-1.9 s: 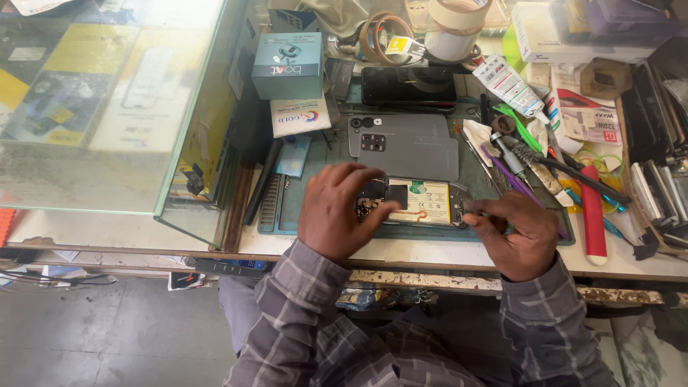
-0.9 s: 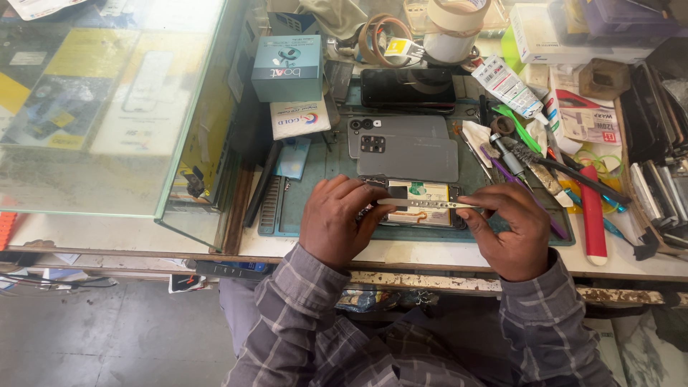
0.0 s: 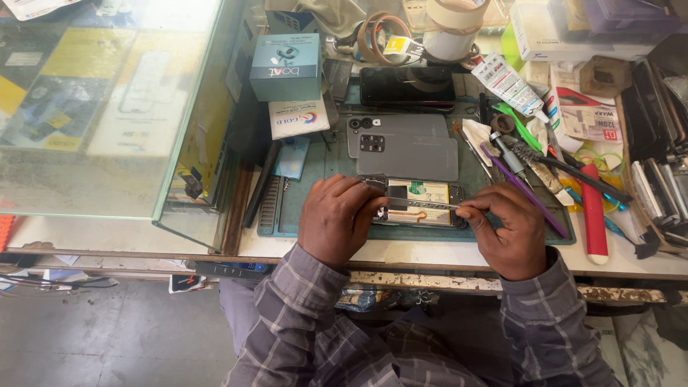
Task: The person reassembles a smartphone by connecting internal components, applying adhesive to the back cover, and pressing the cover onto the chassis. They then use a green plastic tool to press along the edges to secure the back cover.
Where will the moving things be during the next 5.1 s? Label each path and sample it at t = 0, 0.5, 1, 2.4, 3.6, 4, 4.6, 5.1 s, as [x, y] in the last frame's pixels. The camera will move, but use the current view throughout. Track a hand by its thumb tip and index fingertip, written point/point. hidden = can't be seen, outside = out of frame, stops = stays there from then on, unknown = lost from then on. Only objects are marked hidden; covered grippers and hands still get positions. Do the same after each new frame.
metal tweezers: [426, 204] [426, 202] [427, 205] [428, 206] [428, 206] [422, 212] [491, 159] [487, 169]
left hand: [385, 198]/[376, 197] [382, 194]/[376, 194] [381, 195]/[378, 193] [383, 199]/[384, 195] [393, 204]/[384, 198] [393, 204]/[382, 201] [371, 180]/[364, 167] [371, 185]/[354, 162]
right hand: [458, 209]/[468, 207] [461, 210]/[470, 209] [463, 212]/[472, 217] [472, 212]/[473, 222] [461, 213]/[466, 204] [446, 225]/[451, 210] [508, 182]/[515, 173] [491, 188]/[501, 175]

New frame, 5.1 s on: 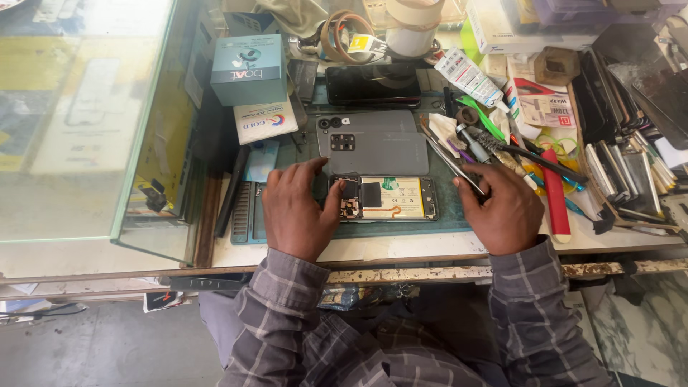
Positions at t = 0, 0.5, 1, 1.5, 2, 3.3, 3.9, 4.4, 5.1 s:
metal tweezers: [451, 162] [441, 151] stops
iridescent phone back cover with grey inner side: [378, 154] [378, 155] [384, 148] [385, 184] [383, 192] [381, 191] [380, 197] stops
left hand: [340, 185]/[322, 163] [338, 189]/[324, 158] [342, 186]/[316, 141] [339, 184]/[327, 174] [334, 181]/[326, 183] [324, 176]/[327, 170] [323, 179]/[323, 178] [334, 192]/[330, 179] [371, 234]/[353, 178]
right hand: [457, 181]/[467, 167] [426, 161]/[432, 146] [435, 156]/[449, 122] [424, 209]/[432, 190] [413, 226]/[427, 198] [409, 223]/[441, 206] [409, 225]/[438, 209] [406, 227]/[424, 201] [406, 228]/[416, 199]

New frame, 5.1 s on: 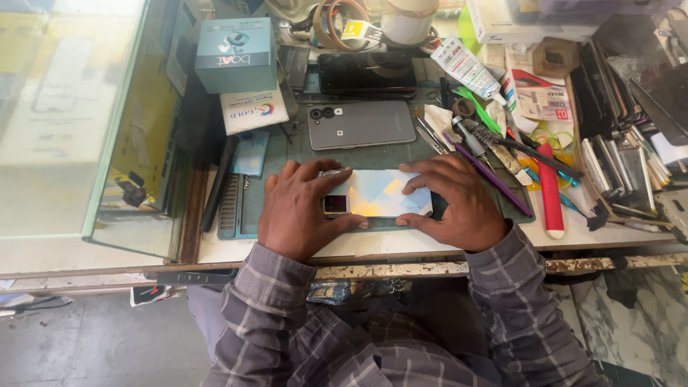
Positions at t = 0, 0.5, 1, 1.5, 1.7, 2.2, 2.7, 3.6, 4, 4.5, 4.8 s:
iridescent phone back cover with grey inner side: [377, 193] [377, 191] [379, 184] [383, 183] [382, 183] [384, 172] hidden hidden [385, 174] [385, 177] hidden
open smartphone chassis: hidden hidden [379, 197] [383, 193] [382, 189] [384, 181] [383, 185] [381, 185] [384, 185] [384, 187] [379, 187]
left hand: [363, 229]/[346, 171] [366, 231]/[347, 170] [350, 204]/[344, 173] [341, 196]/[349, 182] [344, 191]/[344, 173] [342, 187]/[336, 166] [346, 192]/[335, 152] [345, 189]/[335, 165] [342, 190]/[330, 174] [342, 191]/[330, 177] [339, 186]/[312, 151]
right hand: [400, 223]/[410, 193] [398, 218]/[407, 188] [422, 198]/[404, 173] [420, 197]/[412, 173] [414, 197]/[416, 177] [417, 195]/[433, 163] [416, 192]/[432, 163] [411, 196]/[430, 157] [416, 199]/[436, 165] [415, 198]/[437, 171] [412, 200]/[432, 149]

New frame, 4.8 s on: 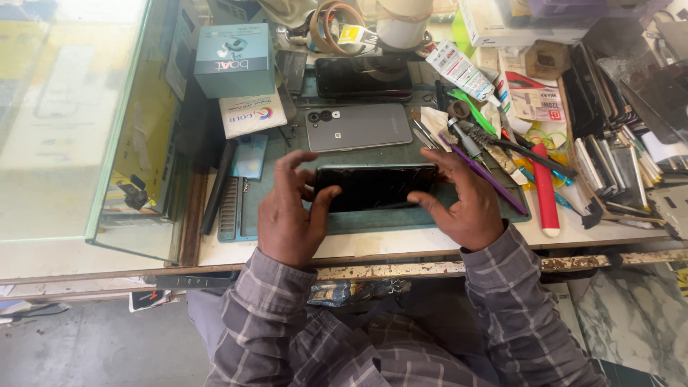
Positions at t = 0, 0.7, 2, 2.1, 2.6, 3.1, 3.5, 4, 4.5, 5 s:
open smartphone chassis: [375, 187] [365, 184] [379, 175] [379, 173] [377, 187] [372, 210] [374, 212] hidden hidden hidden
left hand: [335, 187]/[309, 153] [318, 174]/[316, 163] [341, 184]/[314, 194] [341, 185]/[314, 198] [345, 184]/[311, 195] [342, 184]/[311, 196] [340, 184]/[313, 184] [363, 212]/[341, 173] [365, 215]/[351, 176] [365, 214]/[346, 172]
right hand: [408, 200]/[427, 149] [426, 206]/[411, 181] [423, 182]/[422, 166] [424, 182]/[422, 166] [418, 180]/[420, 158] [398, 206]/[402, 177] [395, 217]/[403, 178] [396, 215]/[404, 182] [398, 211]/[406, 177] [400, 207]/[405, 178]

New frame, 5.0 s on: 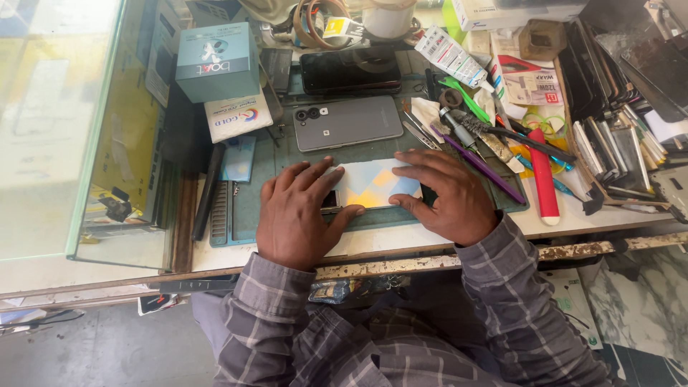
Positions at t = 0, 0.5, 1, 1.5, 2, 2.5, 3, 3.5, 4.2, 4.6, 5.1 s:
iridescent phone back cover with grey inner side: [369, 184] [368, 185] [367, 188] [366, 188] [364, 190] [362, 192] stops
white adhesive tube: [451, 57] [451, 57] [451, 57] [451, 57] [451, 57] [449, 57] [352, 175] [351, 186] [348, 180] [342, 176] [333, 169]
small white tube cap: [487, 87] [487, 87] [487, 87] [487, 87] [487, 87] [486, 83] [393, 148] [387, 166] [384, 155] [404, 147] [407, 151]
left hand: [358, 212]/[336, 170] [361, 217]/[338, 168] [361, 218]/[337, 167] [359, 215]/[335, 186] [361, 217]/[334, 178] [358, 215]/[335, 175] [354, 205]/[317, 146] [350, 209]/[340, 180] [349, 202]/[336, 181] [345, 198]/[333, 175] [314, 182]/[306, 201]
right hand: [393, 203]/[397, 173] [394, 201]/[398, 172] [390, 209]/[394, 169] [431, 175]/[415, 167] [425, 169]/[421, 158] [469, 86]/[480, 65] [377, 164]/[372, 146] [384, 164]/[390, 168] [396, 159]/[388, 148] [399, 149]/[403, 141] [356, 207]/[346, 173]

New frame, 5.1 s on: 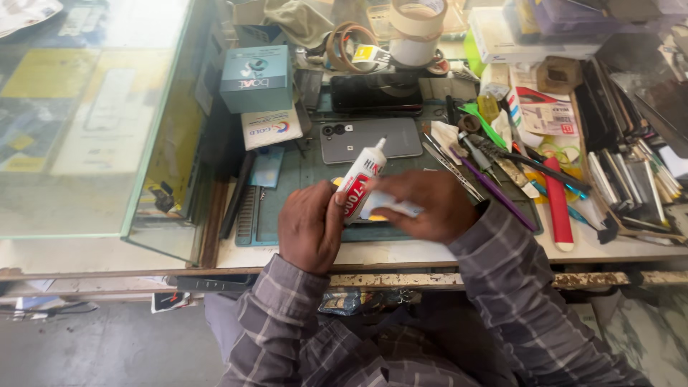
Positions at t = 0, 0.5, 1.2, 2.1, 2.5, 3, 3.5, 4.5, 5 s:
iridescent phone back cover with grey inner side: [378, 205] [386, 205] [399, 192] [355, 244] [374, 284] [354, 266] [354, 261] stops
white adhesive tube: [360, 181] [486, 146] [514, 122] [495, 124] [420, 137] [360, 136] [377, 129] [356, 150] [355, 151]
left hand: [342, 191]/[332, 209] [388, 229]/[375, 171] [389, 199]/[381, 182] [327, 221]/[330, 228] [377, 266]/[362, 260] [357, 244]/[358, 245] [346, 268]/[345, 191] [353, 257]/[352, 211] [353, 258]/[352, 211]
right hand: [378, 219]/[373, 186] [468, 141]/[477, 132] [579, 132]/[514, 97] [516, 126]/[506, 114] [434, 133]/[425, 119] [368, 133]/[362, 125] [388, 123]/[380, 116] [362, 153]/[360, 143] [362, 153]/[360, 141]

